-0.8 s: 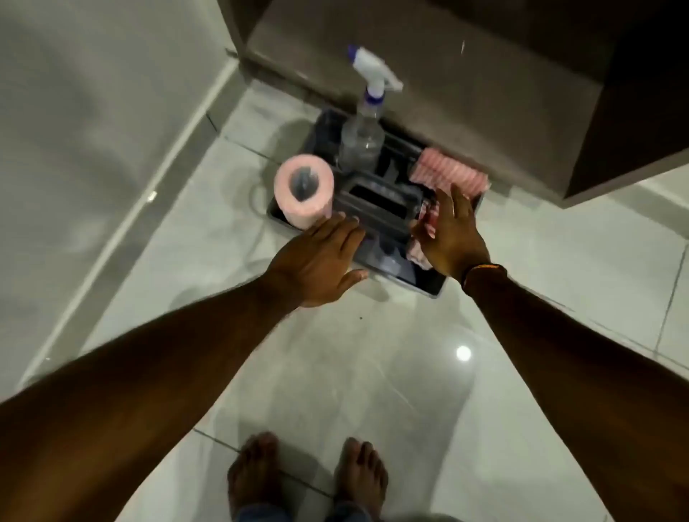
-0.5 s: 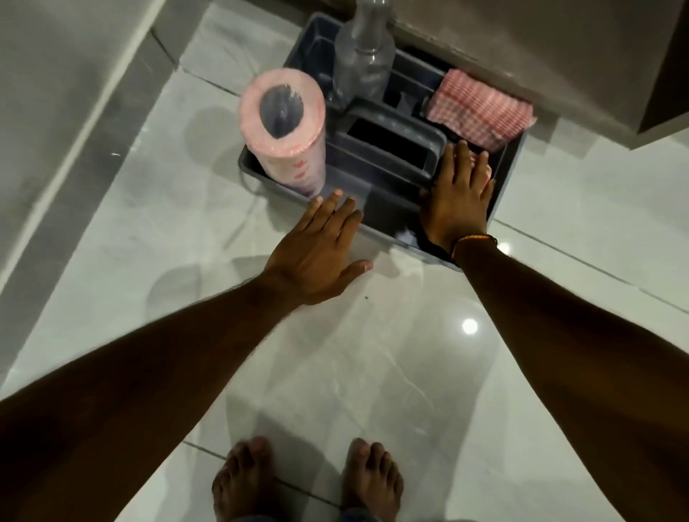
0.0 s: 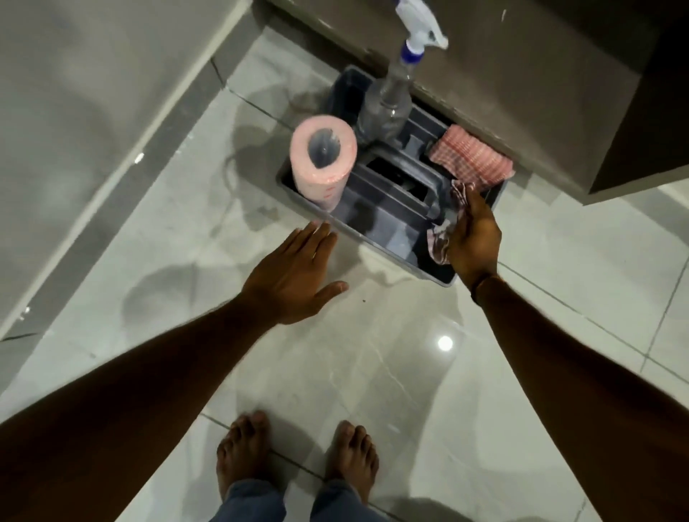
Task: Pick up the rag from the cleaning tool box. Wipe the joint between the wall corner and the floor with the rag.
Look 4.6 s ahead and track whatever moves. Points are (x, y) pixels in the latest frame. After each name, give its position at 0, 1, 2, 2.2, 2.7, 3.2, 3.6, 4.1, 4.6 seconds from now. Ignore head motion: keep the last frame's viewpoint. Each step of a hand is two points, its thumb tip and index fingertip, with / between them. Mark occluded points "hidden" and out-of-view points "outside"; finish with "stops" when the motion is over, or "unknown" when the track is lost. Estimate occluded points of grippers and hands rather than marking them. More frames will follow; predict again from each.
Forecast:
small red-and-white checked rag: (448, 224) (192, 227) (171, 174) (144, 209) (98, 261) (91, 294) (209, 131) (169, 172) (82, 293)
left hand: (345, 279)/(329, 229) (169, 354)/(131, 328) (168, 336)/(124, 310) (161, 346)/(121, 320) (133, 358)/(92, 336) (124, 357)/(87, 339) (125, 336)/(71, 325) (125, 333)/(71, 321) (123, 338)/(65, 329)
right hand: (464, 219)/(466, 194) (194, 262)/(182, 231) (177, 203)/(158, 175) (161, 239)/(129, 214) (94, 300)/(86, 270) (109, 327)/(83, 309) (198, 151)/(203, 122) (162, 207)/(163, 175) (103, 332)/(81, 313)

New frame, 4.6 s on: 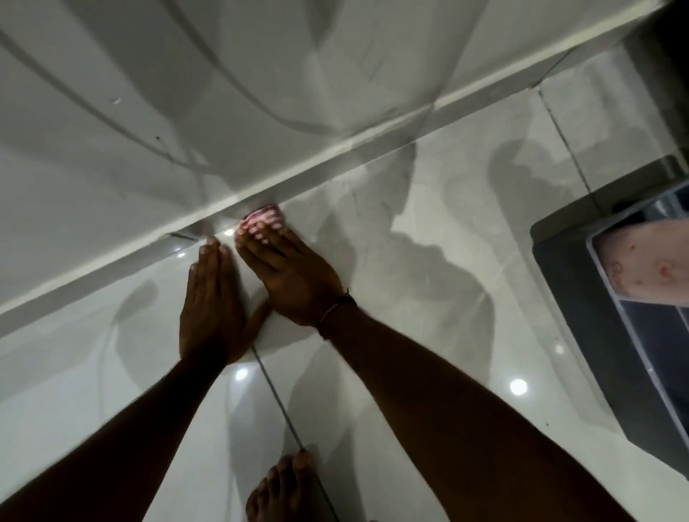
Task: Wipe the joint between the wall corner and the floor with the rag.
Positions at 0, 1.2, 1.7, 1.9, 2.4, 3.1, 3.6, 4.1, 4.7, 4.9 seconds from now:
small red-and-white checked rag: (261, 223) (434, 149) (260, 226) (227, 240) (480, 128) (372, 174) (221, 242) (412, 154) (469, 131) (368, 177)
left hand: (269, 296)/(220, 249) (262, 291)/(220, 246) (206, 304)/(180, 266) (208, 306)/(181, 268) (229, 295)/(197, 258) (227, 295)/(201, 255) (198, 307)/(174, 272) (245, 287)/(215, 248) stops
right hand: (262, 282)/(248, 243) (400, 183)/(414, 150) (252, 269)/(238, 229) (229, 288)/(204, 252) (462, 168)/(458, 130) (358, 212)/(361, 173) (215, 301)/(204, 258) (405, 199)/(396, 158) (443, 174)/(453, 126) (346, 220)/(349, 176)

